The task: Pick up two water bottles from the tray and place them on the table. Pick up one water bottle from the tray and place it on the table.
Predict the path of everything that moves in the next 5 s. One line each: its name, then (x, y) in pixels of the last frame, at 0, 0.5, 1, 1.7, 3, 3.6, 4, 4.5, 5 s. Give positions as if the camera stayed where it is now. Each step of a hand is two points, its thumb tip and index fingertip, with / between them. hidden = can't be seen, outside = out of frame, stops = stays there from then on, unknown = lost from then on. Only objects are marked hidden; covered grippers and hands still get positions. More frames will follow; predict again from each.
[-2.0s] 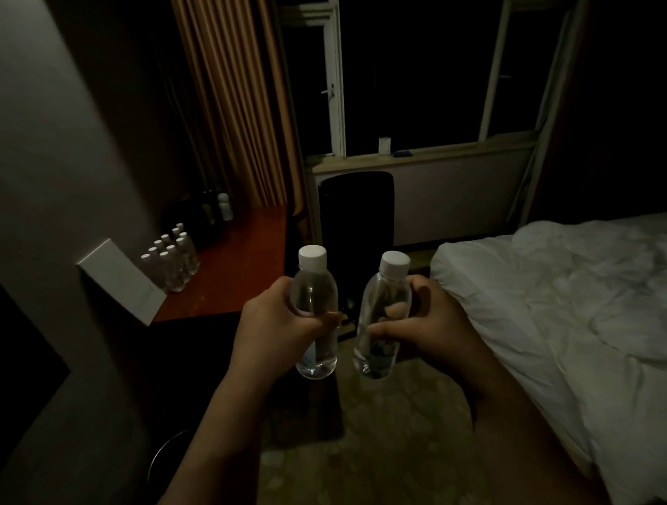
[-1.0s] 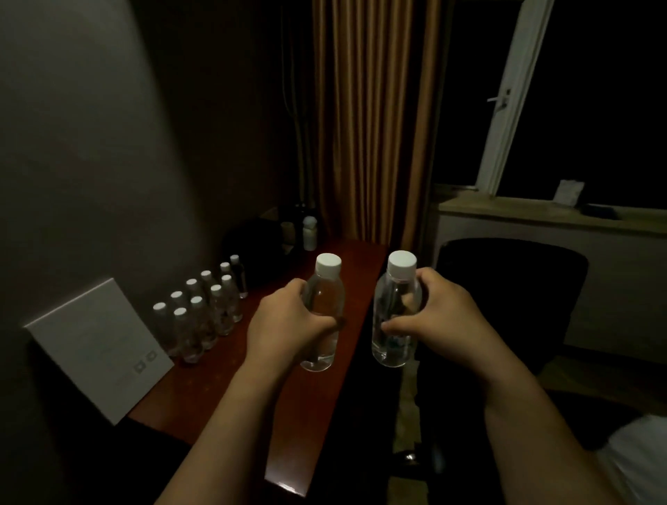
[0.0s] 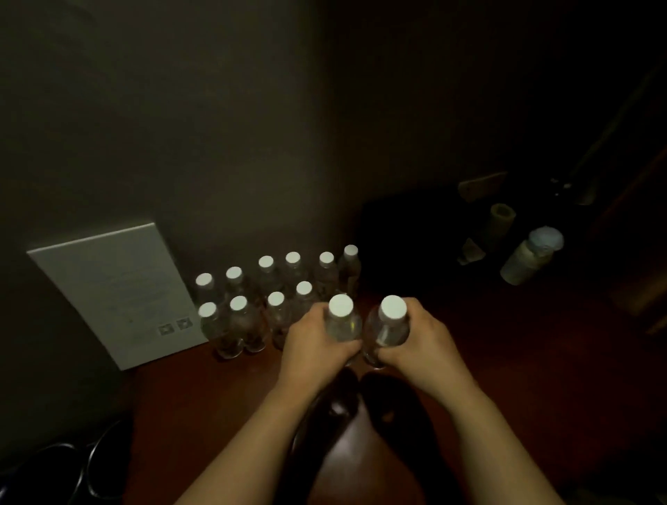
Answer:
clear water bottle with white cap: (342, 326) (347, 303) (340, 299) (331, 295) hidden hidden hidden hidden hidden
clear water bottle with white cap: (387, 330) (375, 301) (366, 300) (356, 293) hidden hidden hidden hidden hidden
left hand: (362, 343)/(340, 316) (361, 302)/(342, 292) (359, 298)/(334, 282) (336, 296)/(314, 271) unknown
right hand: (372, 356)/(384, 312) (368, 313)/(370, 288) (361, 314)/(361, 290) (343, 294)/(337, 248) unknown

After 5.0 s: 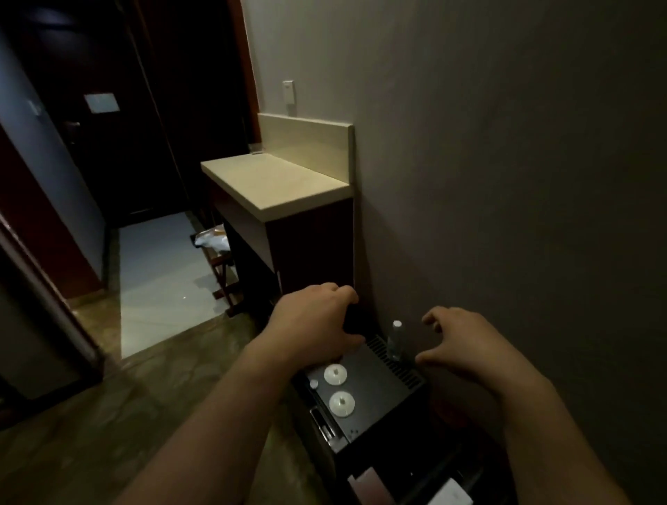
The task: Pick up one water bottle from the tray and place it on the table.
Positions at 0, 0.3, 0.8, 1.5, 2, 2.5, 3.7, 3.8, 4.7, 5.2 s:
clear water bottle with white cap: (395, 340) (395, 340) (395, 340) (396, 339) (399, 337) (436, 303) hidden hidden hidden hidden
left hand: (369, 331)/(361, 287) (367, 278)/(365, 252) (386, 282)/(394, 269) (397, 336)/(402, 326) (395, 335)/(400, 322) (422, 298)/(447, 284) unknown
right hand: (414, 361)/(418, 322) (391, 302)/(400, 276) (406, 291)/(427, 281) (405, 336)/(425, 333) (400, 336)/(425, 333) (431, 325)/(467, 319) unknown

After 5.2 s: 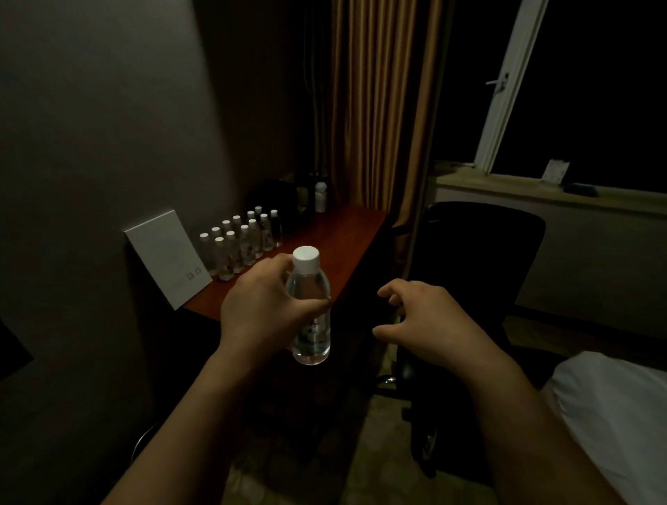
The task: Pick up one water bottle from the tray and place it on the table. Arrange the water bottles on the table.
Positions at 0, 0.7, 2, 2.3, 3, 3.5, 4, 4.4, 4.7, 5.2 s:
clear water bottle with white cap: (308, 307) (288, 207) (249, 259) stops
left hand: (329, 298)/(304, 268) (298, 200)/(285, 191) (256, 250)/(244, 250) (256, 252)/(241, 251) (216, 224)/(202, 225) (211, 242)/(202, 238) (204, 245)/(198, 239) stops
right hand: (371, 327)/(375, 283) (312, 209)/(312, 191) (260, 230)/(253, 229) (254, 230)/(245, 227) (233, 217)/(222, 211) (219, 223)/(206, 220) (215, 229)/(215, 230) (213, 235)/(210, 233) (215, 233)/(208, 233) (210, 237)/(206, 233)

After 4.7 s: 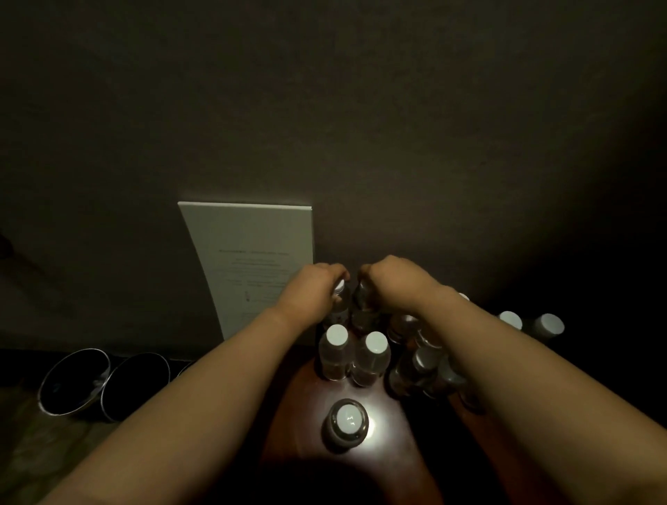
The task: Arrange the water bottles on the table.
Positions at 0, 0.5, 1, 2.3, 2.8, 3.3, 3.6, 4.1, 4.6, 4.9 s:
clear water bottle with white cap: (403, 325) hidden hidden (400, 305) (401, 310) (409, 313) (409, 311) (408, 311) (410, 310) (429, 301)
clear water bottle with white cap: (454, 310) (454, 310) hidden hidden hidden (445, 320) (431, 314) (429, 309) (431, 311) (435, 312)
left hand: (337, 295)/(344, 272) (335, 298)/(342, 274) (334, 299)/(343, 276) (368, 307)/(373, 279) (370, 309)/(371, 278) (404, 307)/(417, 276) (403, 309)/(411, 280) (404, 309)/(409, 283) (401, 309)/(410, 283) (424, 310)/(434, 263)
right hand: (368, 299)/(365, 283) (356, 295)/(369, 277) (358, 301)/(366, 282) (398, 306)/(404, 286) (403, 304)/(405, 279) (462, 323)/(446, 302) (435, 316)/(447, 296) (425, 302)/(445, 289) (423, 308)/(444, 295) (444, 314)/(454, 274)

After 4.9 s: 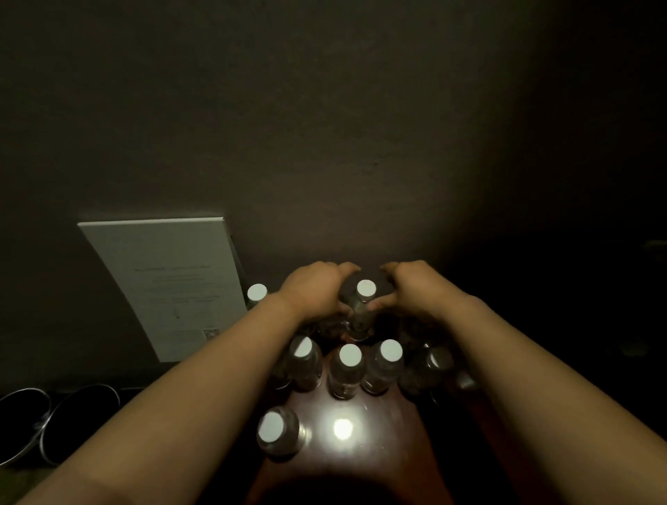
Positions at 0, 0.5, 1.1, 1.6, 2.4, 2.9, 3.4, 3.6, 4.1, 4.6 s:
clear water bottle with white cap: (424, 372) (424, 372) (424, 372) (424, 372) (424, 372) (424, 369) (443, 344) (456, 335) (458, 325) (460, 321)
clear water bottle with white cap: (362, 309) (363, 309) (363, 310) hidden hidden (363, 295) stops
clear water bottle with white cap: hidden (410, 319) (392, 310) (399, 312) (399, 313) (397, 319) stops
clear water bottle with white cap: hidden hidden hidden (443, 316) (428, 316) (431, 311) stops
left hand: (351, 308)/(359, 262) (364, 309)/(375, 278) (366, 310)/(375, 283) (408, 312)/(413, 269) (403, 309)/(412, 280) (434, 308)/(446, 276) (428, 303)/(445, 280) stops
right hand: (367, 311)/(379, 270) (417, 309)/(414, 314) (402, 302)/(392, 299) (455, 316)/(439, 286) (432, 308)/(436, 297) (429, 376)/(422, 350) (464, 324)/(461, 319) (474, 312)/(469, 313) (468, 306)/(465, 303) (468, 302)/(462, 298)

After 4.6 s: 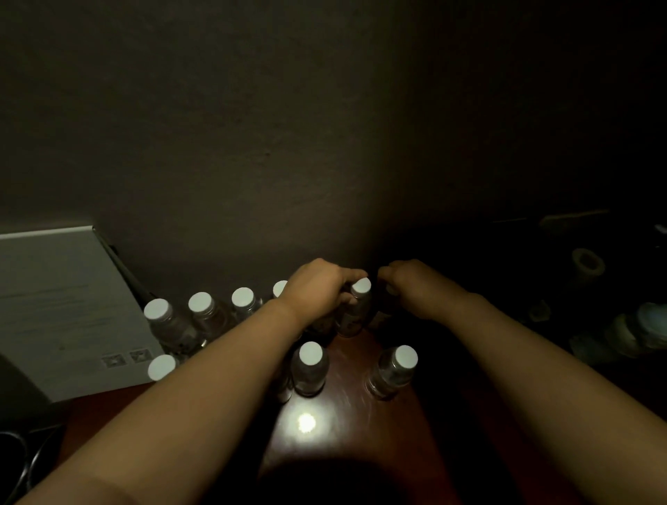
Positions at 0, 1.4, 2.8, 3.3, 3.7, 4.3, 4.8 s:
clear water bottle with white cap: (322, 321) (327, 300) stops
clear water bottle with white cap: (164, 371) (120, 402) (44, 469) outside stops
clear water bottle with white cap: hidden (202, 373) (198, 373) (204, 374) (206, 373) (208, 373) (208, 400)
clear water bottle with white cap: (275, 381) (275, 381) (275, 381) (272, 370) (257, 352) (250, 358) (249, 362)
left hand: (351, 296)/(366, 270) (175, 385)/(177, 355) (171, 376)/(169, 335) (209, 363)/(218, 328) (206, 355)/(218, 334) (210, 357)/(218, 324) (240, 363)/(244, 324)
right hand: (390, 292)/(384, 288) (207, 363)/(205, 340) (200, 373)/(193, 327) (267, 366)/(258, 350) (253, 355)/(233, 342) (248, 354)/(228, 335) (263, 352)/(267, 313)

